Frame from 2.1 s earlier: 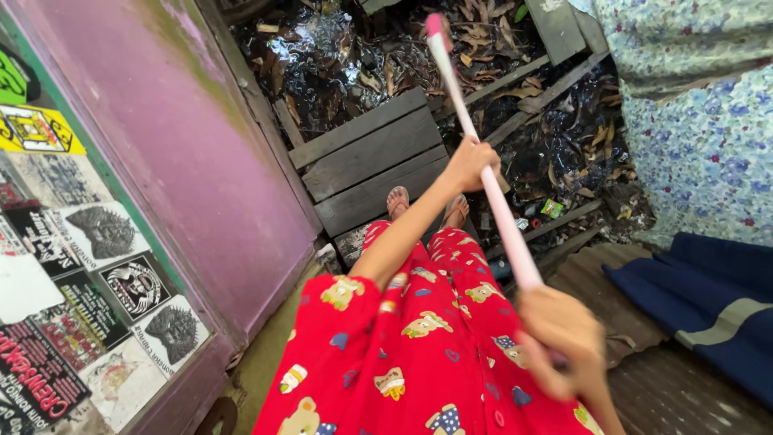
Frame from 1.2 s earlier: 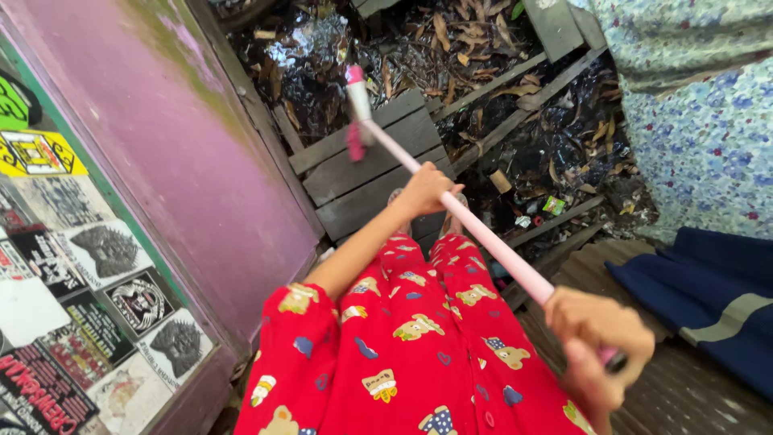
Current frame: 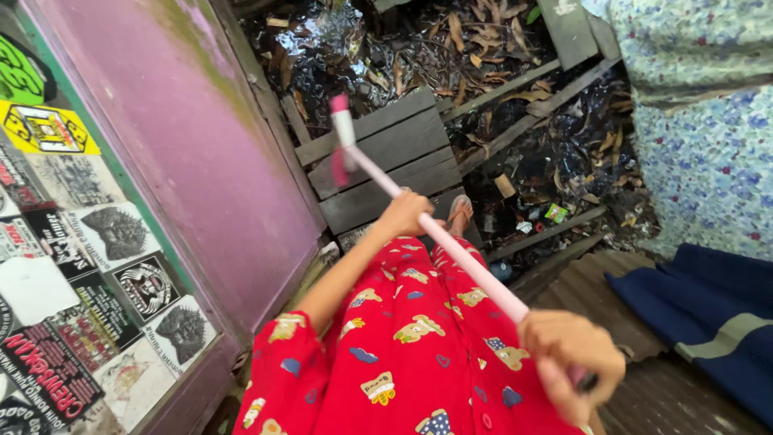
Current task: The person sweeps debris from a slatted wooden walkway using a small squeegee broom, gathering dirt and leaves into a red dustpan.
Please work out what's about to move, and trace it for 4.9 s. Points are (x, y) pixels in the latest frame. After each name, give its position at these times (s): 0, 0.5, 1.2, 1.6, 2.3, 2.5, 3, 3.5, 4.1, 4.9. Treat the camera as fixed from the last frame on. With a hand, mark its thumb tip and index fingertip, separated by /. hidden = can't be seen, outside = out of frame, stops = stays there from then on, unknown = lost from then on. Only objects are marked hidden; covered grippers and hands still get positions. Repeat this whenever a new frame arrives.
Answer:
pink long-handled broom: (424, 220) (485, 195) (405, 215) (481, 212) (429, 228) (391, 220) (459, 199) (487, 209) (400, 218) (454, 223)
left hand: (435, 229)/(421, 224) (501, 189)/(492, 190) (414, 219)/(410, 217) (491, 220)/(486, 214) (438, 225)/(429, 227) (399, 219)/(389, 218) (471, 198)/(466, 192) (491, 211)/(486, 206) (406, 221)/(402, 214) (470, 210)/(459, 215)
right hand: (544, 360)/(574, 379) (491, 356)/(518, 374) (568, 310)/(575, 325) (595, 357)/(606, 384) (519, 419)/(563, 416) (520, 362)/(541, 360) (580, 366)/(606, 374) (569, 395)/(596, 413) (521, 345)/(552, 354) (486, 417)/(527, 420)

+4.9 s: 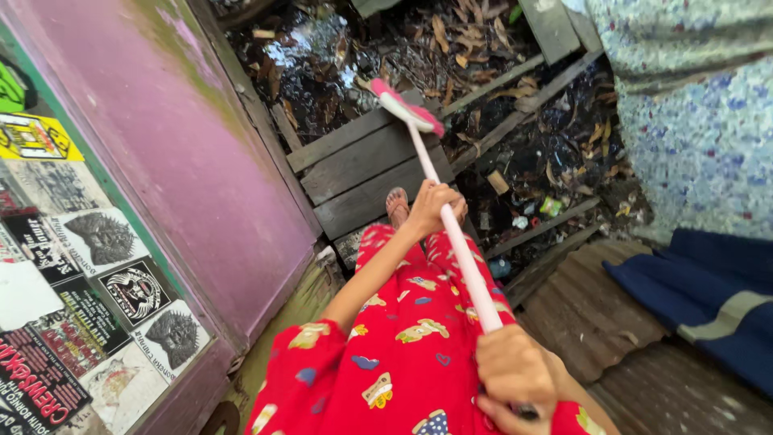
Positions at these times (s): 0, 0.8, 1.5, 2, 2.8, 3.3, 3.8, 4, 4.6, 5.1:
pink long-handled broom: (444, 210) (441, 211) (426, 217) (431, 215) (419, 211) (454, 177) (439, 199) (384, 194) (460, 160) (387, 196)
left hand: (462, 200)/(451, 206) (458, 204)/(445, 215) (442, 214)/(432, 220) (451, 208)/(437, 217) (428, 221)/(420, 215) (471, 175)/(464, 176) (448, 217)/(437, 202) (396, 205)/(392, 199) (477, 158)/(471, 157) (396, 211)/(391, 205)
right hand: (484, 396)/(525, 396) (568, 359)/(605, 366) (554, 379)/(586, 377) (600, 321)/(615, 336) (613, 301)/(598, 312) (448, 311)/(477, 316) (599, 327)/(609, 339) (523, 272)/(533, 295) (449, 319)/(483, 332) (529, 279)/(531, 291)

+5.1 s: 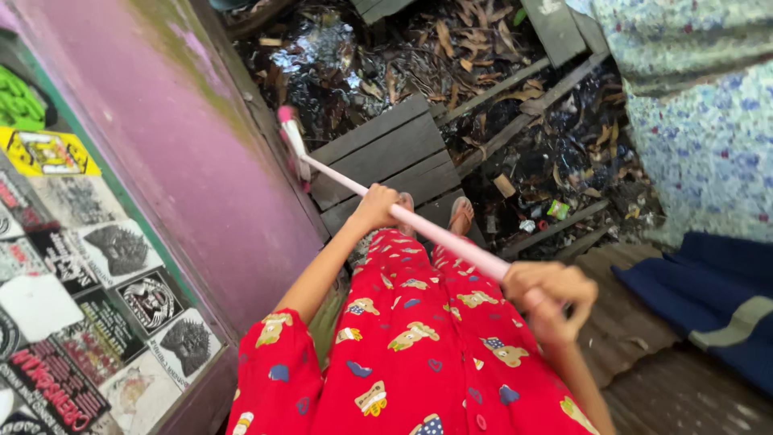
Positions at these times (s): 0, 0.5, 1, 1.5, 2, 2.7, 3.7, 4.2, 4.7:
pink long-handled broom: (394, 209) (423, 204) (465, 191) (380, 209) (470, 184) (396, 185) (333, 123) (361, 150) (377, 155)
left hand: (403, 222)/(398, 216) (433, 205)/(427, 204) (476, 194)/(472, 191) (390, 214)/(383, 210) (491, 172)/(479, 176) (405, 185)/(400, 184) (356, 118)/(351, 124) (373, 159)/(370, 153) (395, 168)/(389, 163)
right hand: (534, 295)/(537, 306) (486, 356)/(519, 370) (507, 394)/(557, 406) (500, 307)/(530, 309) (455, 350)/(470, 352) (546, 269)/(551, 288) (416, 205)/(427, 222) (470, 198)/(476, 212) (546, 226)/(524, 224)

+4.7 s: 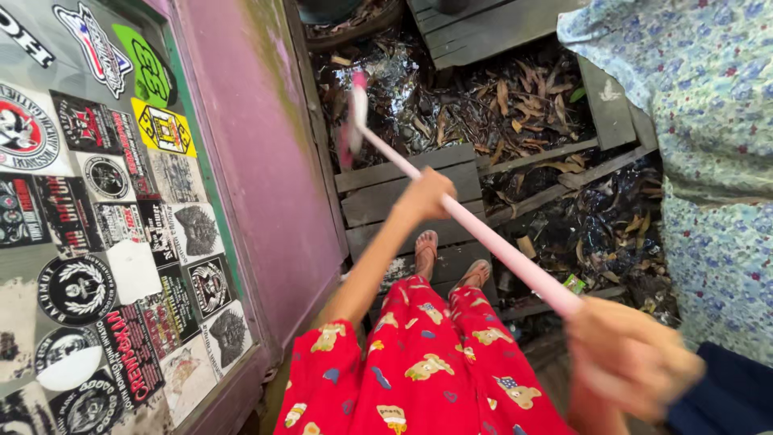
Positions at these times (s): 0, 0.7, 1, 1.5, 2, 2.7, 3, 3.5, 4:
pink long-handled broom: (444, 201) (399, 150) (470, 239) (409, 202) (440, 254) (445, 210) (429, 229) (533, 223) (570, 311)
left hand: (447, 212)/(443, 206) (406, 154)/(402, 152) (480, 242)/(471, 240) (424, 205)/(418, 206) (453, 246)/(447, 252) (462, 189)/(454, 203) (440, 226)/(435, 225) (543, 225)/(539, 219) (562, 317)/(559, 304)
right hand: (614, 320)/(592, 312) (471, 283)/(472, 283) (652, 335)/(653, 349) (533, 182)/(545, 216) (607, 293)/(639, 312) (614, 355)/(640, 361) (592, 234)/(603, 264) (603, 297)/(608, 311) (687, 433)/outside

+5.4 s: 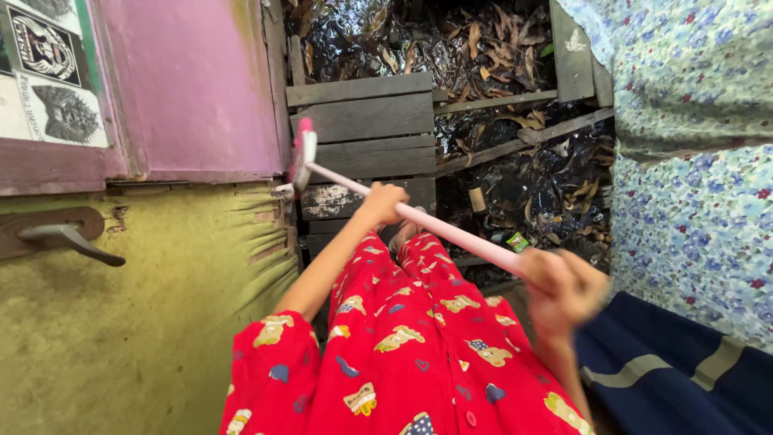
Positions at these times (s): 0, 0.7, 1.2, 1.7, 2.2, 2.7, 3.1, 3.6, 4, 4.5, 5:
pink long-handled broom: (401, 209) (471, 213) (407, 180) (392, 163) (424, 134) (436, 140) (435, 141) (428, 149) (425, 148) (391, 150) (261, 94)
red dustpan with white handle: hidden hidden hidden (373, 302) (373, 302) (373, 302) (378, 308) (380, 306) (382, 300) (422, 297) (504, 214)
left hand: (410, 218)/(406, 213) (476, 215)/(475, 208) (427, 216)/(430, 205) (424, 175)/(403, 166) (447, 152)/(428, 146) (464, 145)/(446, 139) (461, 141)/(443, 135) (452, 150)/(433, 147) (448, 151)/(427, 150) (412, 146)/(392, 150) (256, 64)/(237, 88)
right hand: (553, 262)/(551, 288) (614, 335)/(610, 327) (471, 231)/(484, 214) (401, 337)/(413, 348) outside (371, 421)/outside (395, 413)/outside (394, 403)/outside (388, 381)/(383, 403) (455, 353)/(456, 371) (504, 304)/(489, 317)

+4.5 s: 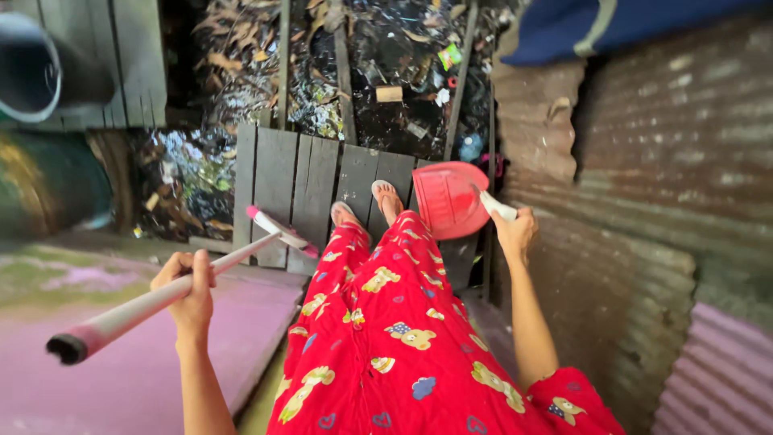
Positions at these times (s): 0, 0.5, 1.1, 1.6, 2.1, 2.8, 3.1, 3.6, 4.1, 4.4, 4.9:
pink long-handled broom: (199, 275) (128, 376) (72, 409) (26, 392) (25, 348) (14, 319) (12, 323) (6, 317) (4, 317) (18, 318) (63, 264)
red dustpan with white handle: (454, 199) (387, 91) (251, 95) (188, 76) outside outside stops
left hand: (200, 254)/(201, 273) (98, 376)/(117, 395) (36, 434)/outside outside/(21, 407) outside/(16, 363) outside/(12, 331) outside/(11, 338) outside/(7, 329) outside/(9, 324) (4, 326)/(28, 319) (50, 236)/(54, 251)
right hand: (491, 211)/(513, 213) (442, 152)/(456, 170) (246, 125)/(254, 137) (117, 80)/(145, 99) outside outside (90, 87)/(110, 60) (65, 56)/(79, 27) (103, 64)/(121, 48) (91, 68)/(108, 54) (25, 136)/(31, 122)

